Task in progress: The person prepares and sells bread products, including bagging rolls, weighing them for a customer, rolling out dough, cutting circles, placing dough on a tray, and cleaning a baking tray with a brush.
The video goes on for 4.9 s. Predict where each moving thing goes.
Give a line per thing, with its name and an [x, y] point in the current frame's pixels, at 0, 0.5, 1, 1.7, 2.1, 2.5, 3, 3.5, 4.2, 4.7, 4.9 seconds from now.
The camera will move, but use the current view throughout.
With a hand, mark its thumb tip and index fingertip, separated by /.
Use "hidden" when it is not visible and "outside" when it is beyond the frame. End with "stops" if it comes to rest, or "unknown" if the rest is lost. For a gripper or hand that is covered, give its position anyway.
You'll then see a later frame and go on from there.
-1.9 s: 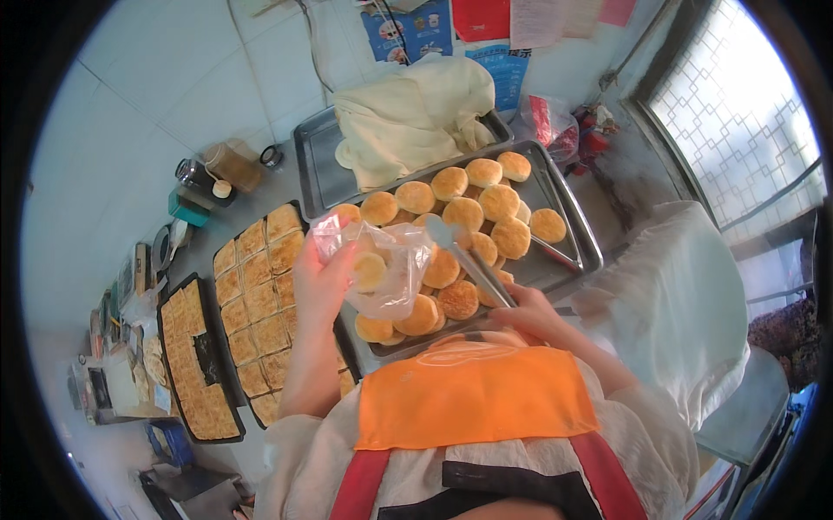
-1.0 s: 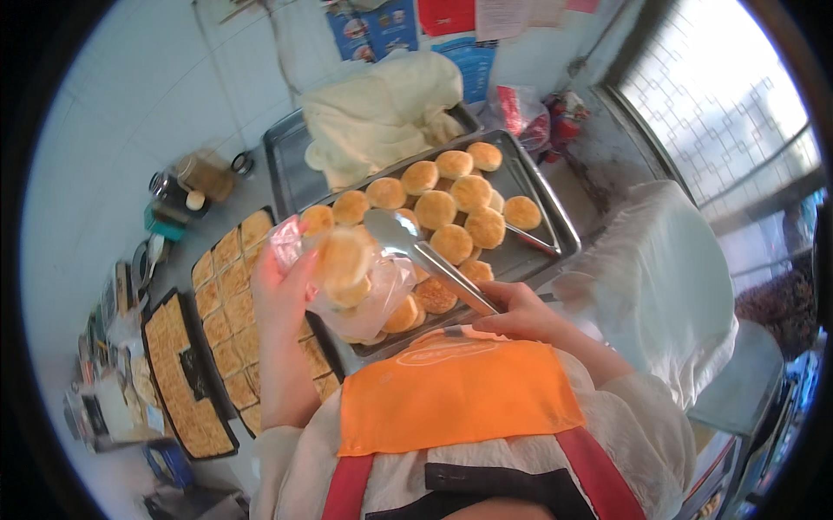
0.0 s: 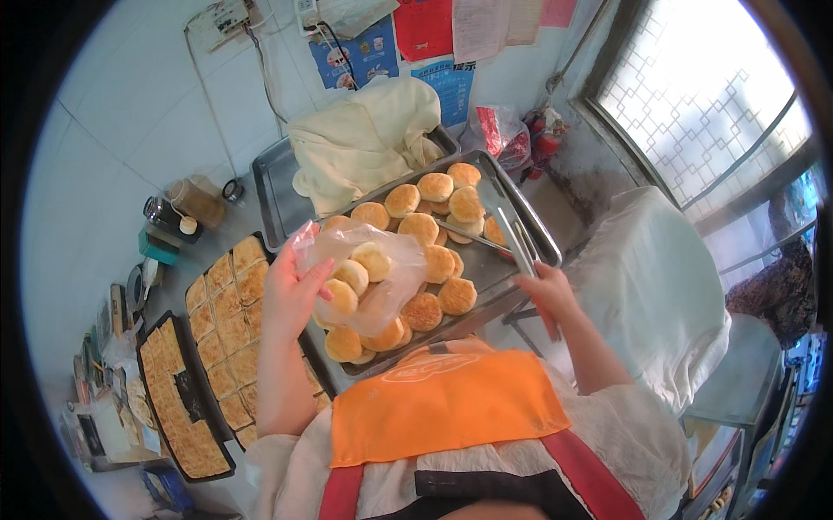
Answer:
clear plastic bag: [364, 276] [357, 274] [356, 271] [356, 287] [353, 288] [364, 279] [381, 294] [615, 394] [674, 462] [672, 498] [672, 498]
metal tongs: [523, 257] [441, 258] [523, 257] [504, 249] [422, 278] [509, 226] [529, 230] hidden hidden hidden hidden
round golden roll: [466, 204] [346, 264] [326, 296] [327, 309] hidden hidden hidden hidden hidden hidden hidden
round pale roll: [463, 227] [463, 227] [463, 227] [464, 220] [349, 267] hidden hidden hidden hidden hidden hidden
left hand: [325, 260]/[310, 224] [319, 257]/[304, 224] [320, 273]/[304, 235] [313, 296]/[302, 258] [307, 293]/[294, 257] [414, 308]/[375, 251] [396, 252]/[401, 255] [640, 396]/[642, 378] [701, 462]/[699, 462] [669, 510]/[666, 507] [606, 505]/[606, 504]
right hand: [520, 282]/[524, 273] [484, 309]/[479, 279] [532, 285]/[534, 288] [525, 274]/[521, 265] [477, 320]/[463, 281] [525, 273]/[526, 251] [484, 280]/[514, 249] [523, 481]/[525, 477] outside outside [577, 512]/[576, 512]

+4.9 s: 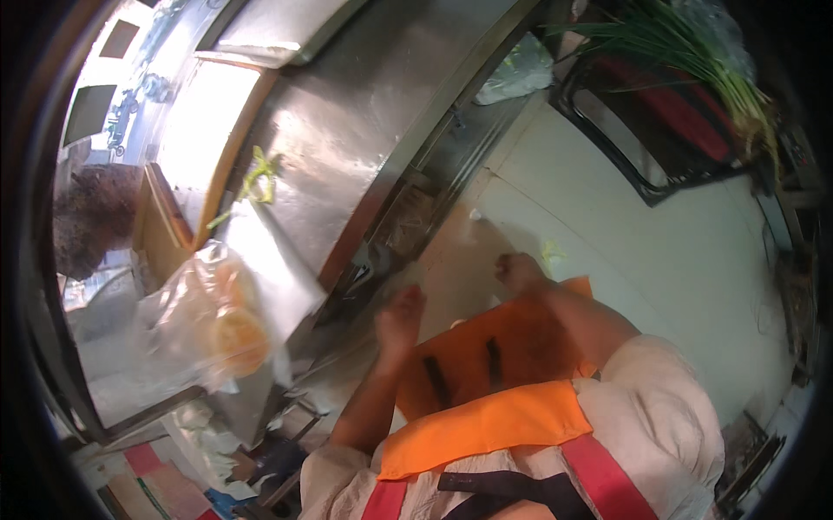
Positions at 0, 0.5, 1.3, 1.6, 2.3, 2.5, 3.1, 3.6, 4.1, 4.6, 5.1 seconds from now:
left hand: [413, 301]/[413, 298] [355, 209]/[331, 201] [351, 221]/[342, 214] [359, 226]/[342, 228] [367, 212]/[354, 203] [359, 215]/[348, 209] [360, 222]/[344, 211] [357, 217]/[338, 211] [362, 229]/[344, 226] [362, 216]/[352, 207] [359, 204]/[343, 198]
right hand: [497, 272]/[500, 269] [365, 207]/[359, 177] [363, 212]/[361, 208] [370, 208]/[366, 208] [371, 209]/[351, 201] [364, 214]/[348, 209] [358, 219]/[346, 205] [350, 207]/[336, 194] [352, 208]/[337, 190] [368, 206]/[363, 202] [358, 198]/[343, 181]

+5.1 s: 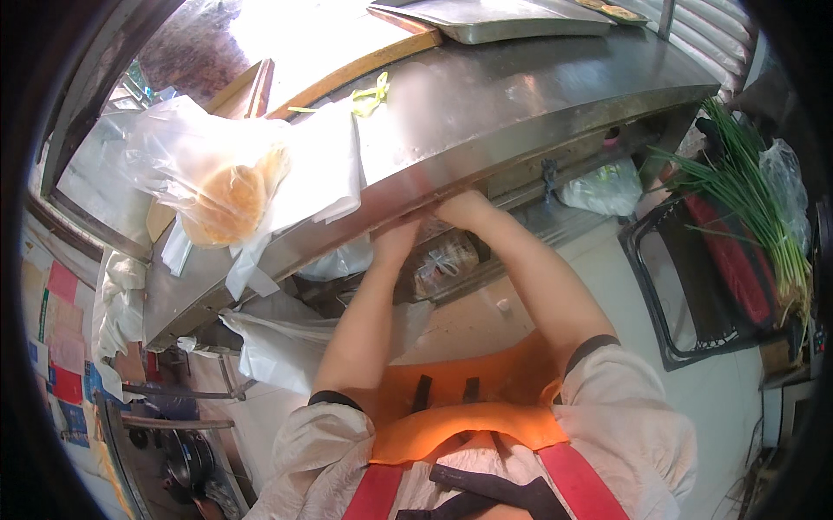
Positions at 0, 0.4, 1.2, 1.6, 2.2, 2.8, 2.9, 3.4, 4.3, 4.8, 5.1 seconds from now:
stack of round flatbreads: hidden hidden hidden hidden hidden hidden hidden hidden [426, 209] [432, 206] [412, 224]
plastic bag of round flatbreads: [427, 221] [429, 222] [436, 216] [419, 230] [408, 229] [392, 234] [403, 229] [405, 232] [398, 235] [401, 235] hidden
left hand: [418, 207]/[408, 193] [416, 206]/[409, 194] [417, 214]/[412, 204] [411, 212]/[410, 203] [395, 210]/[387, 198] [369, 239]/[362, 218] [394, 257]/[388, 249] [399, 206]/[390, 191] [392, 208]/[395, 195] [424, 227]/[403, 198] [404, 251]/[374, 206]
right hand: [423, 198]/[419, 175] [421, 196]/[425, 186] [425, 199]/[427, 206] [416, 208]/[412, 195] [422, 187]/[421, 176] [411, 206]/[411, 185] [391, 228]/[386, 211] [404, 171]/[408, 152] [457, 211]/[463, 193] [458, 210]/[468, 193] [453, 221]/[461, 204]

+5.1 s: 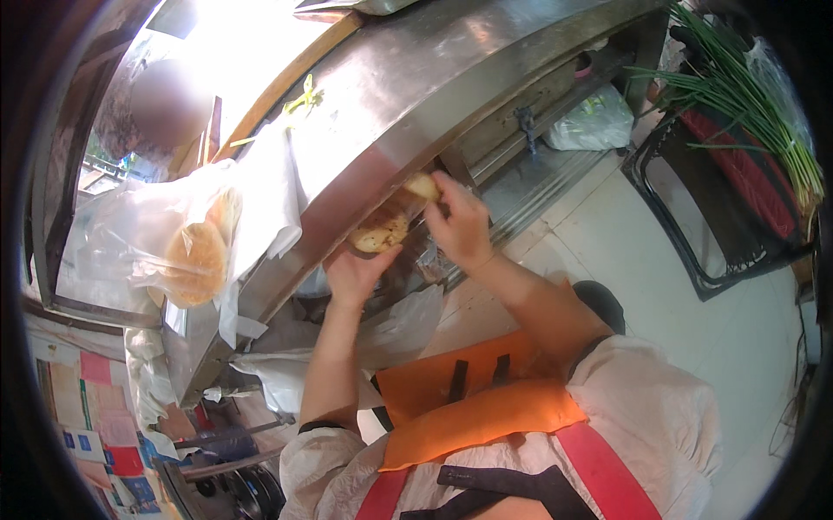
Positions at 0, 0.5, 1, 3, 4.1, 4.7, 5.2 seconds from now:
clear plastic bag: [163, 237] [163, 237] [173, 243] [176, 261] stops
stack of round flatbreads: [391, 218] [443, 235] [257, 186] hidden hidden hidden hidden
knotted plastic bag of square flatbreads: [433, 263] [433, 263] [433, 263] [433, 263] [442, 248] stops
left hand: [393, 247]/[348, 211] [407, 280]/[386, 245] [127, 239]/[105, 243] [421, 294]/[415, 276] [435, 250]/[434, 250] stops
right hand: [432, 204]/[434, 184] [455, 252]/[459, 212] [283, 251]/[292, 78] [469, 261]/[468, 261] [445, 248]/[439, 245] stops

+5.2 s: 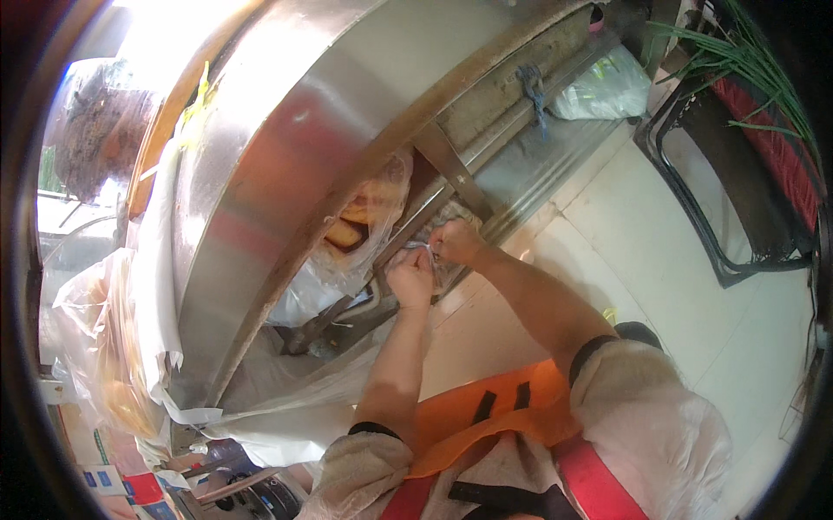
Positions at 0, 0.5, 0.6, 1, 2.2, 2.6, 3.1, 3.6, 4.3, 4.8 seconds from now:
clear plastic bag: [107, 344] [107, 344] [107, 344] [107, 344] [107, 344] [107, 344] [107, 344] [107, 344] [107, 344] [100, 371]
square browned flatbread: hidden hidden hidden hidden hidden hidden [438, 258] [498, 267] hidden [121, 337]
left hand: [424, 254]/[420, 250] [427, 256]/[427, 258] [429, 258]/[429, 257] [413, 276]/[409, 265] [399, 319]/[396, 312] [407, 312]/[404, 310] [412, 298]/[421, 291] [439, 285]/[439, 278] [87, 384]/[76, 371] [72, 372]/[77, 381]
right hand: [432, 246]/[432, 243] [435, 244]/[436, 244] [438, 243]/[438, 242] [449, 234]/[448, 233] [416, 302]/[422, 294] [421, 296]/[426, 289] [419, 292]/[430, 273] [528, 260]/[529, 255] unknown

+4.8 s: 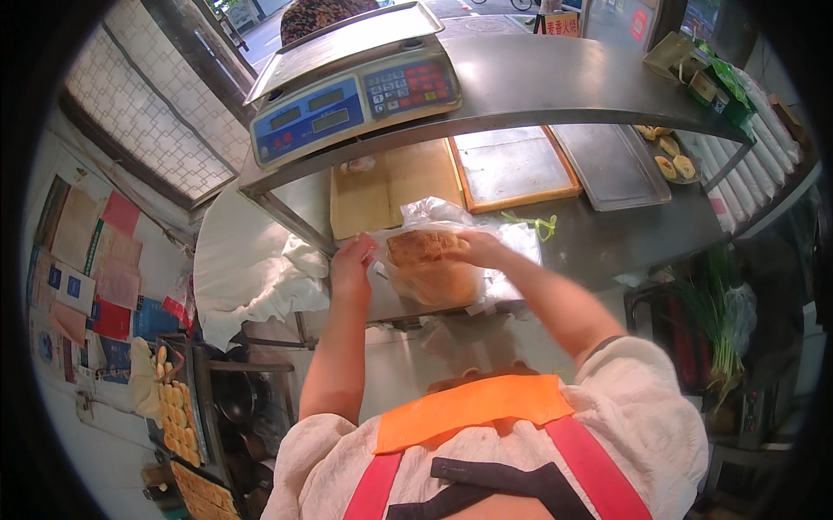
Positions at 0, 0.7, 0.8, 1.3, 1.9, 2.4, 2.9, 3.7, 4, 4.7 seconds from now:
clear plastic bag: [427, 263] [441, 252] [438, 251] [442, 257] [435, 260] [489, 122] [327, 23] outside hidden hidden
square browned flatbread: [424, 248] [454, 253] [441, 260] hidden hidden hidden hidden hidden hidden hidden
purple banknote: hidden hidden [226, 55] [226, 55] hidden hidden [177, 160] [607, 335] [622, 347] hidden
metal cash drawer: hidden hidden hidden hidden hidden hidden hidden hidden [574, 280] [589, 291]
left hand: [365, 237]/[371, 247] [421, 258]/[436, 252] [424, 255]/[439, 250] [410, 269]/[412, 271] [407, 263]/[410, 270] [229, 104]/[201, 120] [201, 185]/[209, 180] [566, 339]/[583, 314] [599, 281]/[600, 264] [611, 301]/[610, 294]
right hand: [445, 258]/[452, 238] [450, 227]/[455, 223] [439, 238]/[436, 229] [491, 233]/[494, 238] [459, 244]/[467, 249] outside outside [601, 332]/[601, 341] [610, 347]/[609, 350] [643, 292]/[647, 296]

